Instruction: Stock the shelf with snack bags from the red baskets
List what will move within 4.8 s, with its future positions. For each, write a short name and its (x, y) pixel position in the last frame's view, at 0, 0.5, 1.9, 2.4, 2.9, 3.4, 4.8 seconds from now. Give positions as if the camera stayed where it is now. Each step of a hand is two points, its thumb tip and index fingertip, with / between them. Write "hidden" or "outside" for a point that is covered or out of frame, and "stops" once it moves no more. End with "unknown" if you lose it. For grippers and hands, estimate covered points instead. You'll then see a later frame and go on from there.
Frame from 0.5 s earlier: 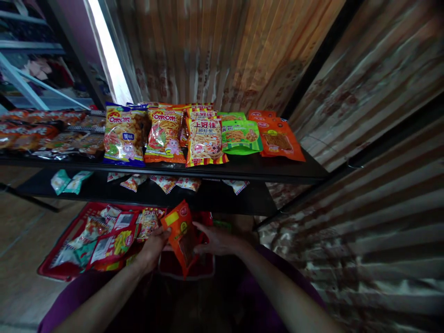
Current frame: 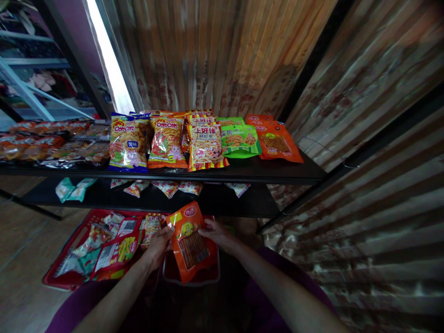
orange snack stick packet: (189, 240) (196, 244) (189, 223) (185, 223) (180, 222) (181, 217) (185, 223)
left hand: (178, 230)/(179, 231) (180, 234)/(181, 234) (177, 225)/(178, 223) (174, 219)/(173, 220) (169, 217)/(170, 215) (174, 215)/(175, 214) (174, 217)/(176, 219)
right hand: (197, 232)/(196, 224) (199, 230)/(198, 230) (199, 211)/(195, 210) (198, 218)/(199, 203) (196, 229)/(194, 212) (187, 235)/(189, 214) (195, 222)/(194, 220)

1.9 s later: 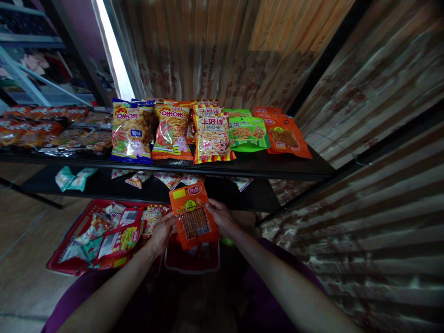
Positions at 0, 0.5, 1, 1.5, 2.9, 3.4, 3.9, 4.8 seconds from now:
orange snack stick packet: (194, 216) (189, 215) (184, 214) (185, 210) (190, 215) (190, 216) (198, 208) (197, 208)
left hand: (181, 217)/(182, 215) (179, 211)/(177, 211) (173, 209)/(174, 207) (179, 207)/(179, 206) (178, 209)/(180, 210) (178, 209)/(178, 211) (187, 225)/(187, 220) (188, 227)/(189, 219)
right hand: (204, 204)/(199, 203) (202, 211)/(203, 195) (200, 221)/(198, 204) (192, 227)/(193, 207) (200, 214)/(198, 213) (203, 210)/(199, 210) (209, 203)/(207, 202) (207, 213)/(205, 204)

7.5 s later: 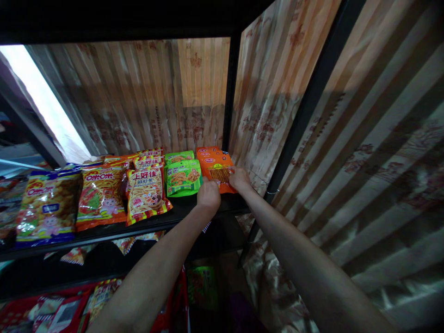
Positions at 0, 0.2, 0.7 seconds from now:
left hand: (211, 187)/(213, 186) (213, 189)/(213, 189) (224, 194)/(220, 185)

